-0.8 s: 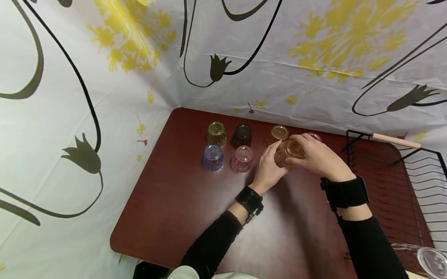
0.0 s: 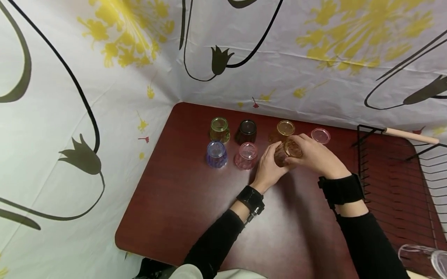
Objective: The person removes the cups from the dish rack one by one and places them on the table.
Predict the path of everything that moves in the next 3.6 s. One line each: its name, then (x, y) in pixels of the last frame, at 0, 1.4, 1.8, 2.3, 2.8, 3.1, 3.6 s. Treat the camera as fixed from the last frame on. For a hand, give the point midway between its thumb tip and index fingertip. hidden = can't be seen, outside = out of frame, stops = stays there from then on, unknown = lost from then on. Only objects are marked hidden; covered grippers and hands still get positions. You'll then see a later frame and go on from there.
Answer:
amber plastic cup: (287, 152) (283, 157) (282, 159) (280, 160) (280, 159) (282, 157) (287, 157)
left hand: (291, 153) (288, 158) (288, 161) (285, 162) (283, 161) (285, 158) (291, 156)
right hand: (291, 151) (285, 156) (285, 157) (282, 159) (280, 158) (285, 156) (296, 156)

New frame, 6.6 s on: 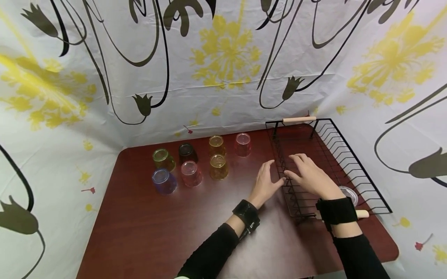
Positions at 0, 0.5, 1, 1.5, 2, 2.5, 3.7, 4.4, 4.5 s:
clear plastic cup: (346, 196) (346, 196) (346, 196) (346, 196) (331, 195) (326, 190) (296, 169) (293, 166) (290, 164)
left hand: (282, 169) (286, 171) (285, 172) (285, 172) (284, 172) (284, 171) (287, 164) (306, 169) (305, 168)
right hand: (290, 164) (303, 166) (314, 168) (326, 173) (332, 184) (333, 194) (312, 170) (300, 166) (298, 164)

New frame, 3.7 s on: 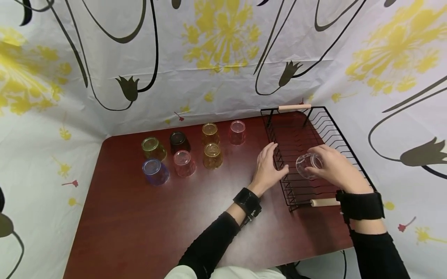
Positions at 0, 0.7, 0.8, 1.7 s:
clear plastic cup: (309, 165) (308, 162) (306, 161) (266, 150)
left hand: (285, 154) (305, 160) (303, 159) (277, 150)
right hand: (310, 161) (301, 157) (298, 155) (272, 146)

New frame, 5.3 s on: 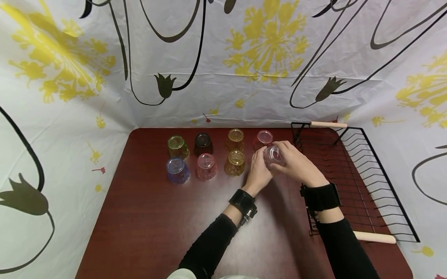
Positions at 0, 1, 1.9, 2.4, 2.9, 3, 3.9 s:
clear plastic cup: (274, 157) (273, 159) (272, 161) (270, 161) (268, 161) (268, 161) (264, 162)
left hand: (275, 157) (275, 161) (274, 163) (272, 164) (271, 164) stops
right hand: (275, 155) (275, 158) (274, 160) (272, 160) (270, 159) (270, 159) (266, 160)

